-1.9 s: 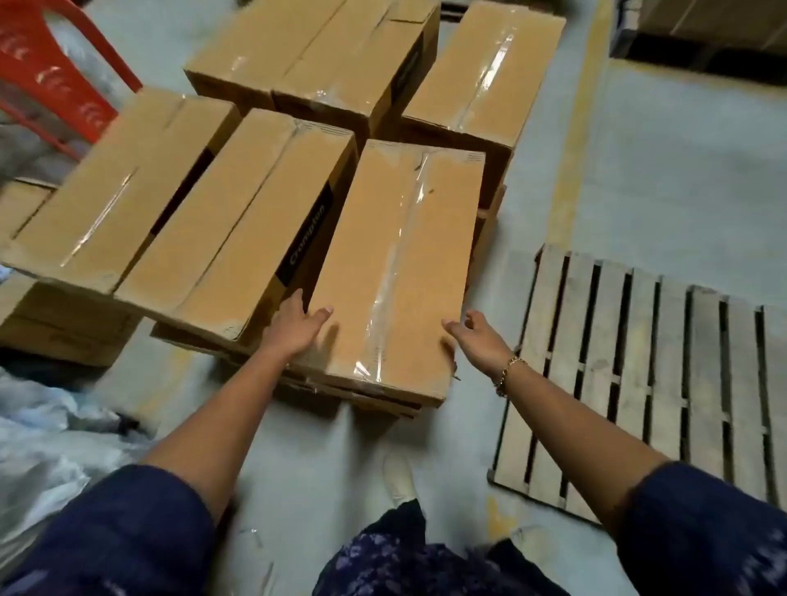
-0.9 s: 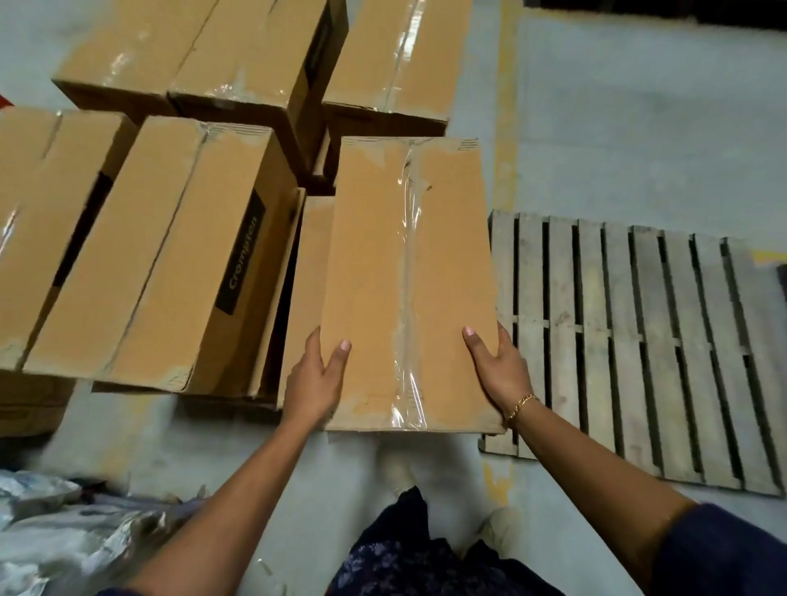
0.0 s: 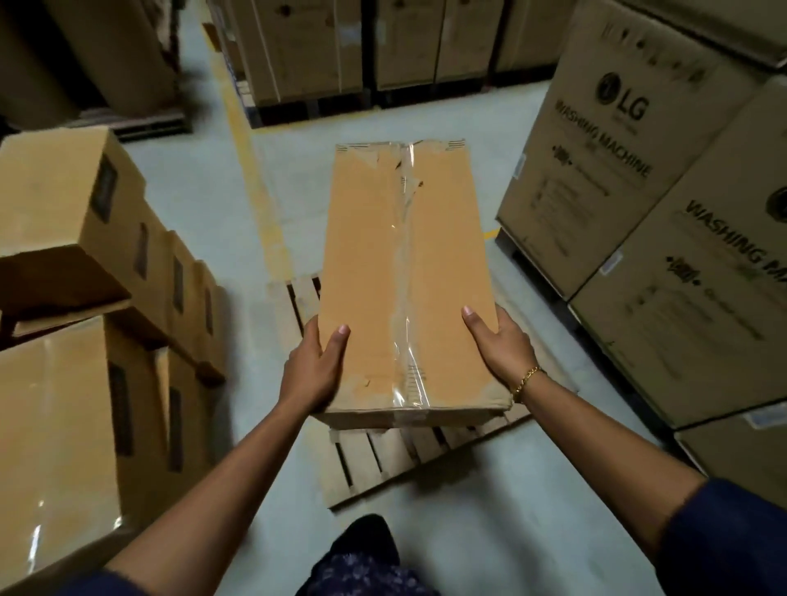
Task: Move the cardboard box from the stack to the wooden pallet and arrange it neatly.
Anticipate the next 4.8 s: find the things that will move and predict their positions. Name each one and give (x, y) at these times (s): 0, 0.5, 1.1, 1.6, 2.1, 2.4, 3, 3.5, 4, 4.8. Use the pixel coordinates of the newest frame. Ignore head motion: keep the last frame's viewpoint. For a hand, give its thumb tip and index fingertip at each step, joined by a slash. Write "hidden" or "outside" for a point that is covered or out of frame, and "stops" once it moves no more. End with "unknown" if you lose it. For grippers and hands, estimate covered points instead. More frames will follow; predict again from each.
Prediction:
taped brown cardboard box: (407, 276) (510, 228) (580, 182) (584, 153) (522, 160) (496, 183) (478, 229) (477, 242) stops
left hand: (343, 324)/(325, 314) (458, 257)/(436, 253) (551, 208)/(525, 209) (563, 177)/(540, 180) (507, 181)/(490, 184) (483, 203)/(468, 206) (472, 248)/(456, 251) (470, 265)/(455, 266) (459, 269)/(467, 273) (456, 275)/(463, 278)
right hand: (467, 306)/(477, 302) (563, 242)/(561, 254) (627, 189)/(617, 202) (624, 160)/(611, 174) (554, 166)/(549, 174) (524, 185)/(520, 194) (504, 235)/(502, 238) (503, 249)/(500, 250) (508, 266)/(505, 270) (509, 263)/(503, 270)

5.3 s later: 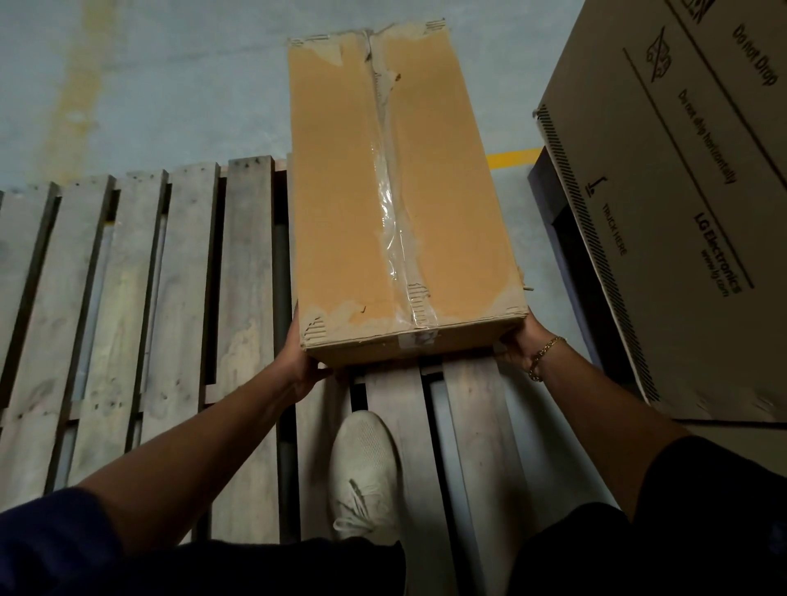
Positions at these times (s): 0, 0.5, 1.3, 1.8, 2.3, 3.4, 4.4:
taped brown cardboard box: (393, 189) (397, 196) (407, 204) (410, 205) (409, 203) (408, 199) (420, 199)
left hand: (317, 311)/(333, 310) (318, 317)/(331, 315) (314, 292)/(346, 302) (331, 232)/(317, 233) (330, 232)/(313, 231) (326, 236)/(310, 235) unknown
right hand: (499, 292)/(478, 308) (503, 300)/(485, 316) (517, 282)/(487, 298) (485, 221)/(497, 215) (507, 207)/(488, 233) (486, 223)/(500, 223) unknown

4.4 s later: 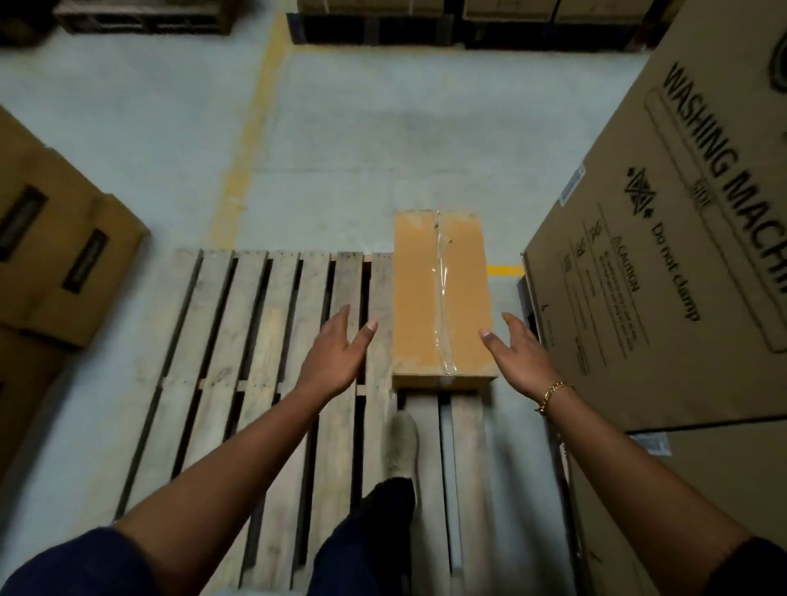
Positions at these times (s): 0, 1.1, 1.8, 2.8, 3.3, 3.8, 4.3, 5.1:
taped brown cardboard box: (18, 387) (18, 387) (18, 387) outside outside outside outside (32, 326)

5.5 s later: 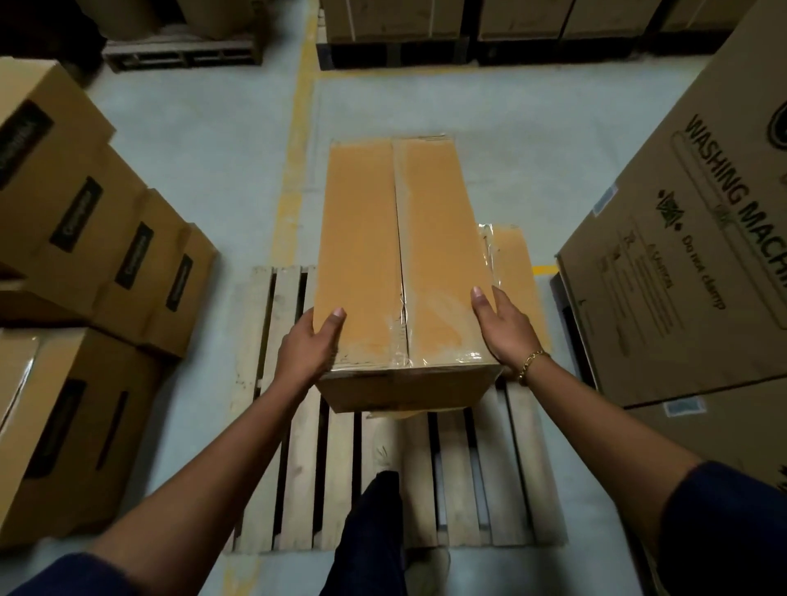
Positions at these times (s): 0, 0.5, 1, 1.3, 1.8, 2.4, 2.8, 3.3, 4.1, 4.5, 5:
taped brown cardboard box: (401, 264) (412, 265) (408, 278) (407, 284) (415, 294) (415, 299) (415, 295) (416, 294) (424, 295) stops
left hand: (339, 307)/(327, 310) (374, 292)/(362, 296) (375, 309)/(369, 310) (376, 318)/(370, 318) (383, 327)/(374, 324) (386, 337)/(378, 333) (386, 335)/(378, 332) (387, 334)/(379, 332) (359, 316)/(341, 298) (209, 365)/(187, 340) outside
right hand: (476, 288)/(490, 283) (469, 288)/(476, 284) (456, 304)/(460, 299) (453, 312)/(457, 307) (456, 323)/(461, 317) (453, 334)/(459, 321) (463, 334)/(467, 321) (462, 335)/(468, 321) (446, 316)/(455, 297) (364, 331)/(381, 303) (13, 454)/(65, 399)

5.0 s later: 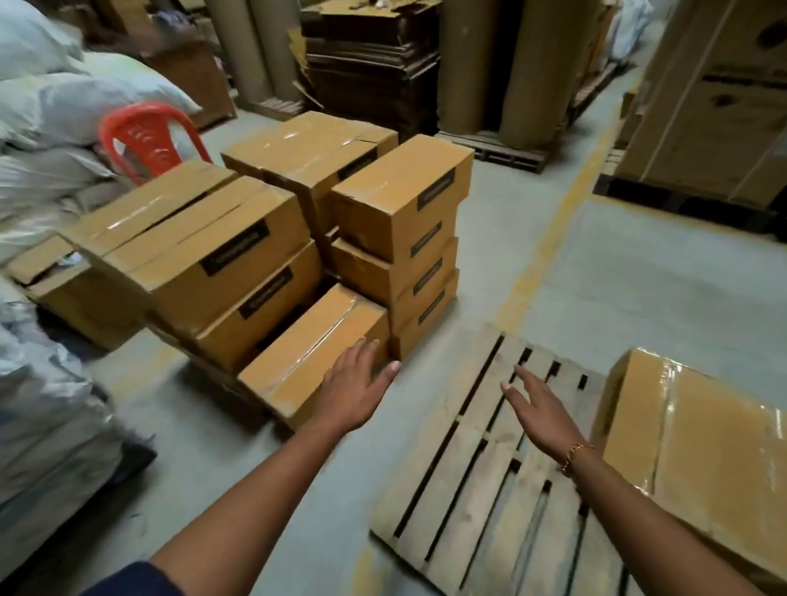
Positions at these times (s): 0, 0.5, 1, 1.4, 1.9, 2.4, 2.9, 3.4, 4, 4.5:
brown Crompton cardboard box: (209, 252) (209, 252) (209, 252) (209, 252) (209, 251) (215, 246) (228, 269) (314, 317) (463, 329) (526, 337)
left hand: (395, 362)/(377, 337) (195, 311)/(199, 301) (166, 239)/(167, 239) (148, 228)/(149, 229) (148, 228)/(144, 229) (146, 226)/(151, 221) (148, 246)/(158, 236) (227, 293)/(242, 277) (402, 296)/(407, 286) (476, 307)/(470, 297)
right hand: (503, 383)/(512, 365) (296, 313)/(315, 303) (244, 247)/(259, 245) (196, 242)/(215, 245) (183, 253)/(197, 264) (194, 244)/(218, 256) (209, 270)/(237, 278) (289, 336)/(323, 346) (471, 343)/(492, 358) (559, 344)/(573, 362)

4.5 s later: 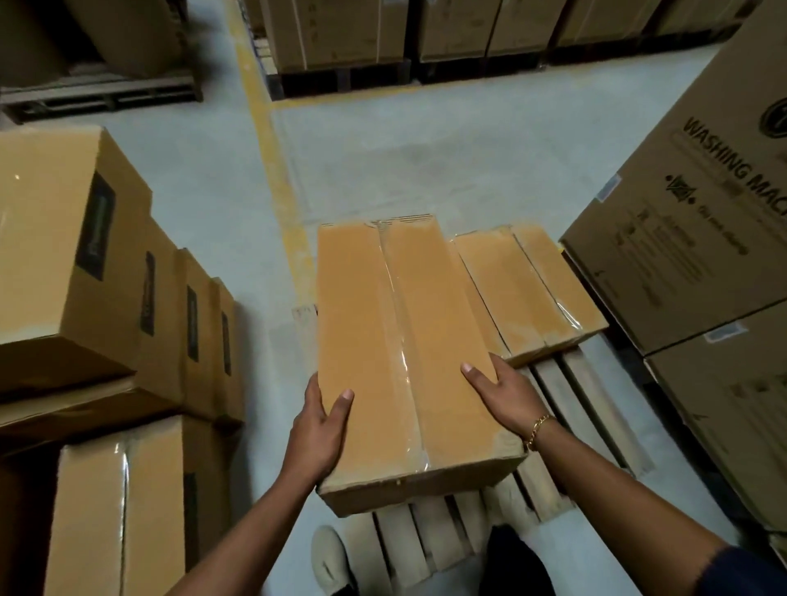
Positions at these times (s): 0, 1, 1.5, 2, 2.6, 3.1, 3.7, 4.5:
brown Crompton cardboard box: (406, 356) (409, 335) (404, 321) (403, 317) (402, 317) (403, 320) (414, 317) (414, 317)
left hand: (346, 388)/(320, 369) (406, 351)/(380, 347) (402, 347)/(381, 341) (407, 352)/(383, 343) (407, 353)/(383, 345) (408, 355)/(384, 346) (386, 351)/(363, 342) (137, 449)/(114, 447)
right hand: (464, 362)/(473, 356) (459, 332)/(462, 328) (451, 327)/(458, 324) (452, 336)/(456, 317) (450, 345)/(452, 322) (451, 347)/(454, 323) (433, 336)/(436, 314) (228, 394)/(238, 363)

